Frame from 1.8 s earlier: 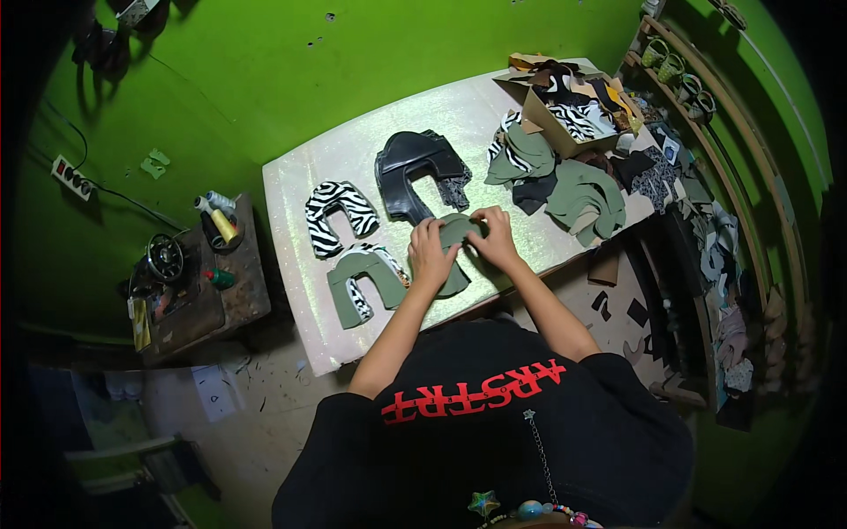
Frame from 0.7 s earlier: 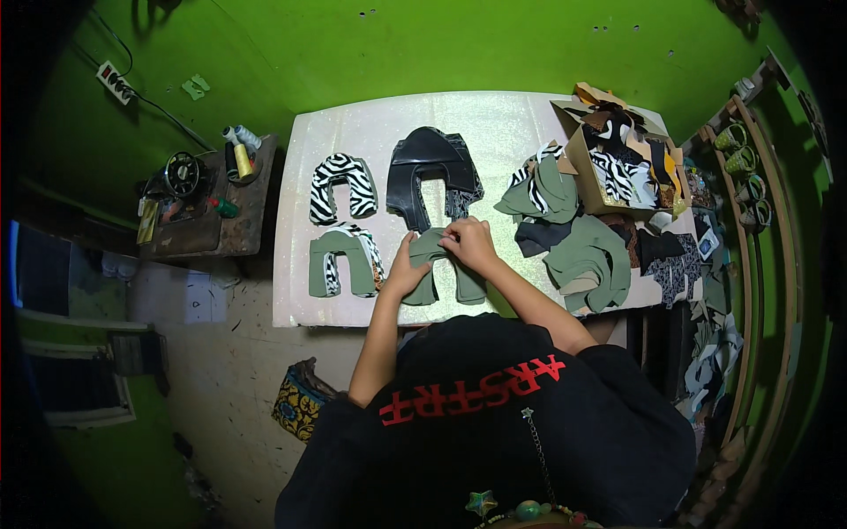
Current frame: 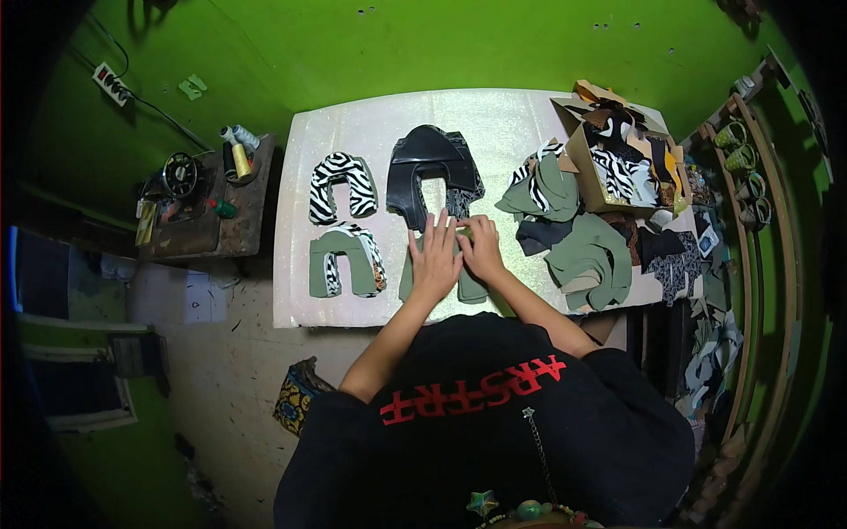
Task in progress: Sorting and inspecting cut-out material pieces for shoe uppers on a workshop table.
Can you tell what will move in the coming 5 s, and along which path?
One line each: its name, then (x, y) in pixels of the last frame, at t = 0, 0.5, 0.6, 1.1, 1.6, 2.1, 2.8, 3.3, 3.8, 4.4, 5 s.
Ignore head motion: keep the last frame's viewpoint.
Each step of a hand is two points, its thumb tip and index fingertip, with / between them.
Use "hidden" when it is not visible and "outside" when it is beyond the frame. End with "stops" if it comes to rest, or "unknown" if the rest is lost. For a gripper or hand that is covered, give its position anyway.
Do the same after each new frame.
olive green U-shaped cut-out: (588, 242) (588, 242) (588, 242) (588, 242) (592, 242) (577, 239) (418, 227) (341, 242) stops
left hand: (462, 256)/(452, 220) (470, 266)/(452, 225) (469, 266)/(451, 226) (482, 256)/(458, 219) (560, 260)/(559, 237) (558, 249)/(552, 222) (391, 252)/(388, 238) (320, 259)/(321, 257) (321, 256)/(316, 249) (377, 259)/(351, 229) unknown
right hand: (463, 238)/(463, 225) (504, 240)/(504, 234) (508, 239)/(508, 234) (579, 225)/(581, 221) (613, 258)/(626, 252) (588, 247)/(593, 243) (441, 225)/(442, 223) (364, 252)/(372, 243) (368, 251)/(375, 242) (387, 251)/(386, 237) (522, 217)/(530, 204)

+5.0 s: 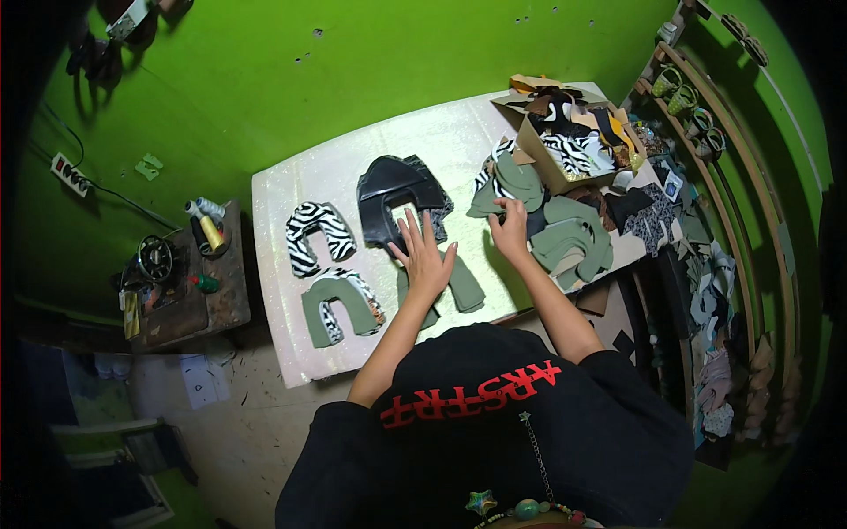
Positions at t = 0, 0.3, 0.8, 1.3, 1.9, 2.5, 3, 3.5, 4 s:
olive green U-shaped cut-out: (520, 183) (509, 171) (509, 168) (488, 214) (484, 219) (518, 168) (582, 200) (556, 199) (522, 194)
curved olive green cut-out: hidden hidden hidden (510, 188) (497, 188) (549, 161) (617, 178) hidden hidden
right hand: (495, 218)/(498, 204) (510, 189)/(513, 178) (515, 176)/(515, 176) (494, 222)/(490, 221) (502, 197)/(509, 189) (552, 175)/(556, 172) (611, 192)/(610, 195) (551, 212)/(547, 211) (541, 202)/(540, 202)

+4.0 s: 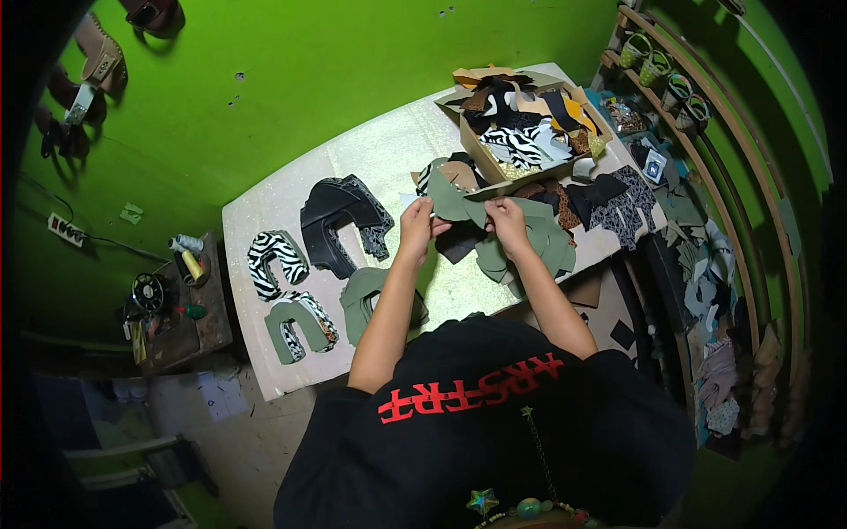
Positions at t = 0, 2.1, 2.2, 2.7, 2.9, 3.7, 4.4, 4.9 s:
olive green U-shaped cut-out: (455, 202) (288, 307) (291, 307) stops
olive green U-shaped cut-out: hidden hidden hidden hidden hidden (494, 235) (517, 220) (510, 218)
left hand: (431, 200)/(441, 202) (305, 321)/(294, 302) (319, 327)/(297, 298) (330, 328)/(298, 294) (304, 323)/(274, 301) (304, 291)/(273, 278) (465, 252)/(461, 233) (465, 254)/(459, 237)
right hand: (484, 207)/(483, 207) (307, 307)/(315, 304) (309, 305)/(318, 303) (310, 300)/(315, 297) (318, 303)/(327, 289) (340, 291)/(338, 282) (535, 230)/(553, 211) (529, 222)/(533, 218)

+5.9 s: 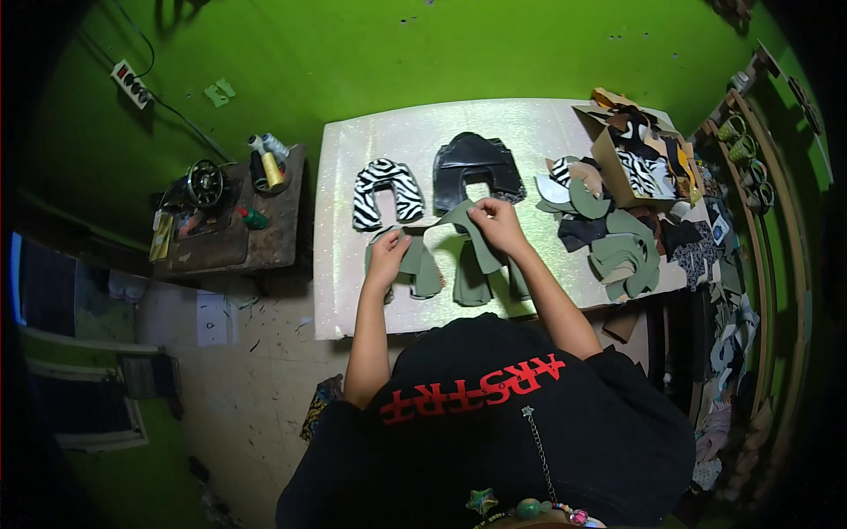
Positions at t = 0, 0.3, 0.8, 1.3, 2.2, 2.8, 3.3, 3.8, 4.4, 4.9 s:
olive green U-shaped cut-out: (459, 214) (397, 241) (397, 243) (398, 244) (392, 248) (392, 248) (392, 248) (392, 248) (392, 248) hidden
curved olive green cut-out: (586, 202) (586, 202) (586, 202) (586, 202) (586, 202) (582, 199) (561, 208) (496, 231) (388, 245) (396, 242)
left hand: (408, 238)/(412, 235) (371, 260)/(373, 258) (374, 270)/(373, 267) (371, 264)/(360, 252) (519, 229)/(516, 211) (551, 234)/(550, 220) (549, 218)/(548, 215) (488, 231)/(484, 230) (379, 252)/(376, 250) (393, 260)/(386, 243)
right hand: (469, 211)/(472, 215) (423, 243)/(429, 232) (425, 248)/(431, 242) (426, 255)/(428, 243) (577, 228)/(586, 215) (588, 211)/(589, 210) (565, 235)/(566, 231) (507, 228)/(510, 218) (409, 245)/(418, 249) (413, 245)/(424, 243)

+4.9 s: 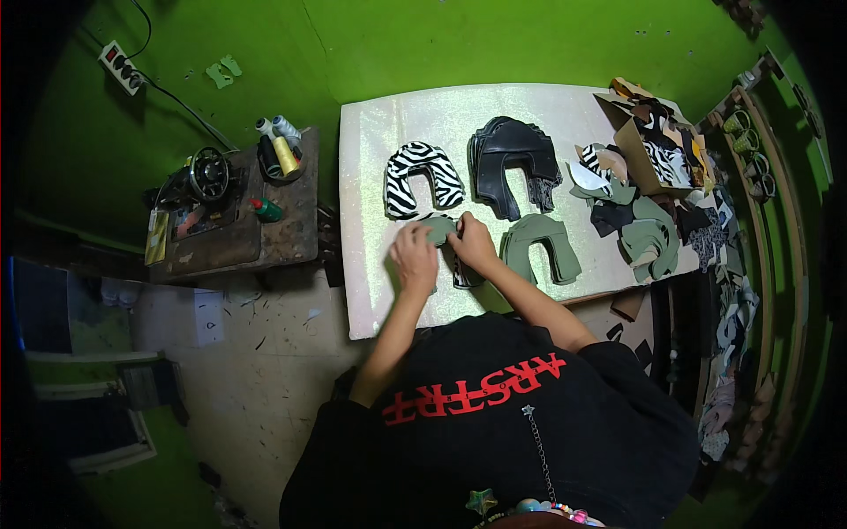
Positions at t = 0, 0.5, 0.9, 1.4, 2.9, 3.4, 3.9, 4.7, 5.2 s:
bunch of olive green cut-outs: (648, 238) (648, 238) (648, 238) (642, 237) (653, 238) (656, 233) (653, 238) (669, 221) (656, 230)
light grey U-shaped cut-out: hidden hidden hidden hidden (639, 226) (645, 232) (650, 230) (667, 187) (600, 173)
left hand: (432, 249)/(425, 231) (467, 261)/(442, 223) (503, 215)/(491, 201) (623, 227)/(623, 222) (636, 218)/(631, 223) (651, 218)/(645, 225) (650, 219)/(646, 226) (666, 168)/(674, 177) (594, 160)/(605, 159)
right hand: (452, 233)/(462, 230) (481, 223)/(484, 217) (594, 213)/(595, 212) (666, 237)/(670, 233) (677, 241)/(672, 238) (644, 242)/(665, 222) (661, 230)/(659, 226) (691, 234)/(677, 239) (615, 214)/(618, 206)

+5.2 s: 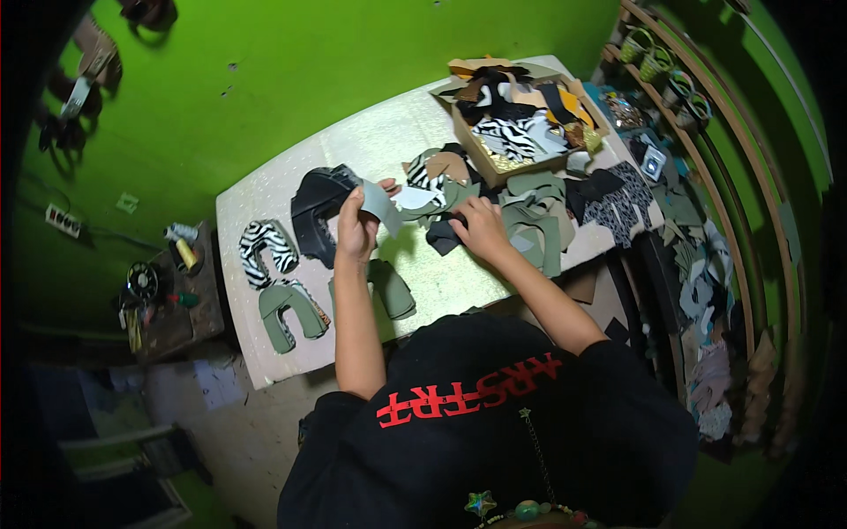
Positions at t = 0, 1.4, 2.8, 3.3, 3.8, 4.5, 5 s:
light grey U-shaped cut-out: (377, 204) (301, 259) (238, 293) (245, 243) (248, 241) (209, 254) (209, 254)
small white cut-out: (413, 198) (413, 205) (237, 259) (285, 228) (294, 227) (264, 249) (245, 250)
left hand: (359, 195)/(383, 184) (293, 250)/(316, 235) (256, 277)/(264, 266) (256, 263)/(250, 254) (257, 256)/(251, 251) (265, 261)/(270, 261) (254, 253)/(258, 251)
right hand: (455, 226)/(458, 215) (415, 201)/(407, 201) (237, 254)/(243, 256) (284, 232)/(291, 231) (290, 234)/(301, 226) (271, 206)/(267, 211) (256, 264)/(245, 241)

